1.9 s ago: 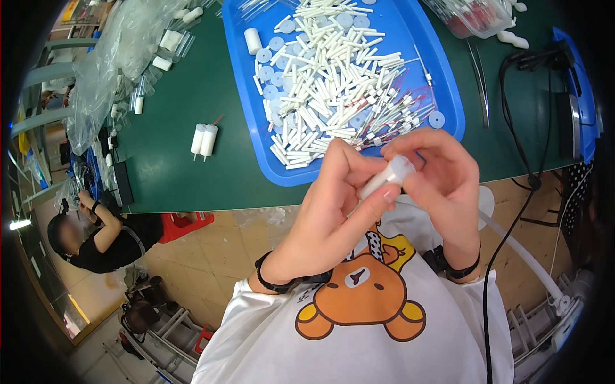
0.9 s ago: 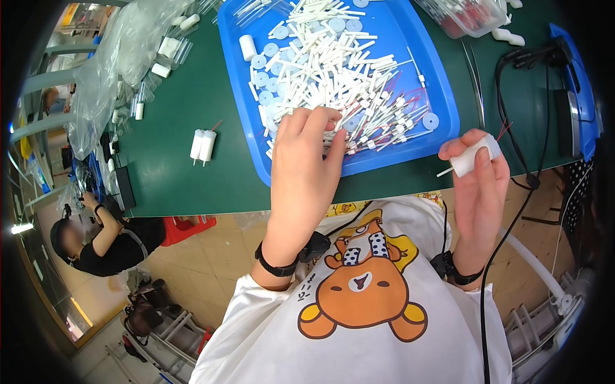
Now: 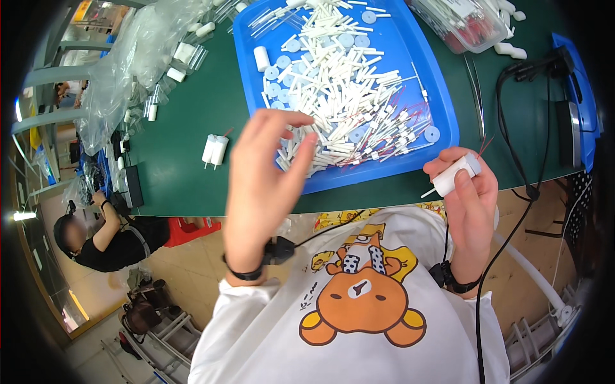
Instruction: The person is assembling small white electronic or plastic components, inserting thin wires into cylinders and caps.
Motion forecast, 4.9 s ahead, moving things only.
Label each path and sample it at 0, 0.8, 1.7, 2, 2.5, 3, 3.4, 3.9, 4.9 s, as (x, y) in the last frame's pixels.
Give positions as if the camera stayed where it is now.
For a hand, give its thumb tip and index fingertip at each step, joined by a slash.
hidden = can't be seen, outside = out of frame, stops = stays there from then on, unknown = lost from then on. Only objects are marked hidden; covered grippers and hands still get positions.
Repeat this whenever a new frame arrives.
white cylinder assembly with cap and red wires: (455, 175) (459, 197) (402, 209) (394, 204) (393, 184) (378, 191) (365, 200) (364, 213) (368, 220)
clear plastic sleeve: hidden (288, 34) (374, 209) (368, 209) (379, 198) (374, 207) (359, 211) (361, 221) hidden
left hand: (311, 137)/(306, 124) (291, 45)/(298, 9) (379, 221)/(364, 199) (383, 224)/(364, 205) (374, 205)/(384, 195) (364, 176)/(410, 189) (353, 177)/(390, 185) (361, 188)/(385, 198) (375, 214)/(382, 225)
right hand: (459, 172)/(442, 152) (436, 218)/(449, 173) (382, 219)/(380, 196) (374, 220)/(372, 192) (399, 197)/(401, 141) (388, 181)/(380, 158) (382, 205)/(371, 168) (360, 239)/(373, 171) (350, 226)/(356, 207)

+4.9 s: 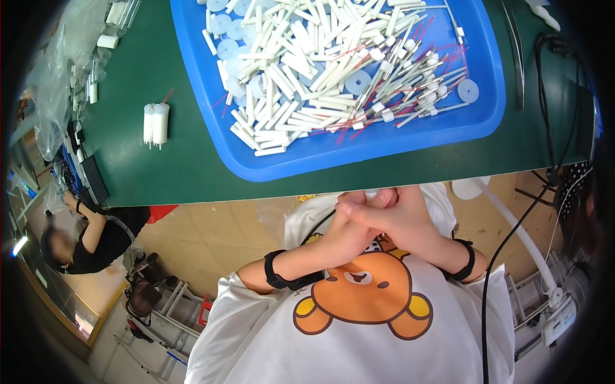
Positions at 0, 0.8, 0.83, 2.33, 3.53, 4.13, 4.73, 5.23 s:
white cylinder assembly with cap and red wires: (372, 196) (372, 194) (373, 193) (343, 252) (272, 251) (277, 266) (279, 249) (292, 242)
clear plastic sleeve: hidden hidden hidden (343, 256) (270, 254) (278, 266) (279, 251) (296, 241)
left hand: (381, 188)/(388, 200) (376, 197)/(388, 199) (381, 197)/(389, 198) (339, 263)/(373, 267) (293, 277)/(302, 266) (294, 294)/(307, 285) (298, 281)/(313, 275) (317, 262)/(324, 239)
right hand: (349, 207)/(355, 179) (355, 211)/(357, 181) (356, 210)/(359, 182) (355, 296)/(347, 211) (318, 240)/(278, 224) (331, 275)/(300, 247) (333, 251)/(292, 235) (335, 248)/(308, 226)

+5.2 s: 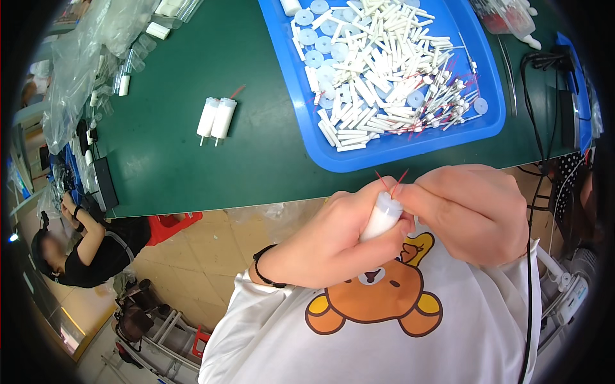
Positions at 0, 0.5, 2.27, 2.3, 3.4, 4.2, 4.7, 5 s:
white cylinder assembly with cap and red wires: (381, 218) (374, 210) (375, 217) (374, 216) (364, 206) (366, 191) (339, 187) (322, 172)
clear plastic sleeve: (380, 221) (373, 213) (372, 220) (371, 219) (363, 209) (367, 194) (342, 187) (326, 173)
left hand: (402, 233)/(402, 216) (391, 219)/(379, 194) (384, 208)/(381, 167) (383, 208)/(380, 166) (390, 210)/(396, 195) (375, 209)/(381, 152) (340, 218)/(331, 160) (329, 196)/(324, 151)
right hand: (420, 214)/(407, 193) (416, 213)/(401, 182) (413, 206)/(400, 188) (412, 205)/(399, 187) (367, 244)/(381, 187) (375, 220)/(374, 170) (375, 198)/(380, 178) (357, 188)/(358, 172)

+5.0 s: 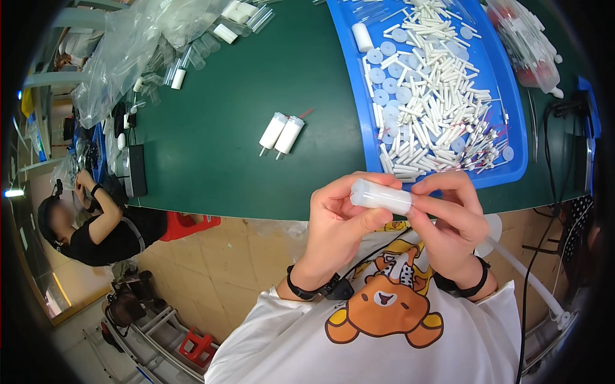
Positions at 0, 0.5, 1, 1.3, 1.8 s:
white cylinder assembly with cap and red wires: (381, 197) (285, 141) (258, 171) (306, 104) (350, 87)
clear plastic sleeve: (384, 198) (285, 143) (258, 174) (304, 105) (349, 89)
white capped cylinder with metal pin: (273, 131) (276, 117) (273, 143) hidden hidden
white capped cylinder with metal pin and red wires: (289, 135) (291, 122) (315, 128) (315, 128) hidden
left hand: (386, 218)/(386, 180) (293, 137)/(280, 129) (279, 165)/(258, 163) (332, 115)/(294, 108) (358, 104)/(337, 82)
right hand: (405, 214)/(412, 200) (365, 236)/(357, 227) (352, 248)/(343, 242) (348, 255)/(342, 249) (351, 252)/(346, 247)

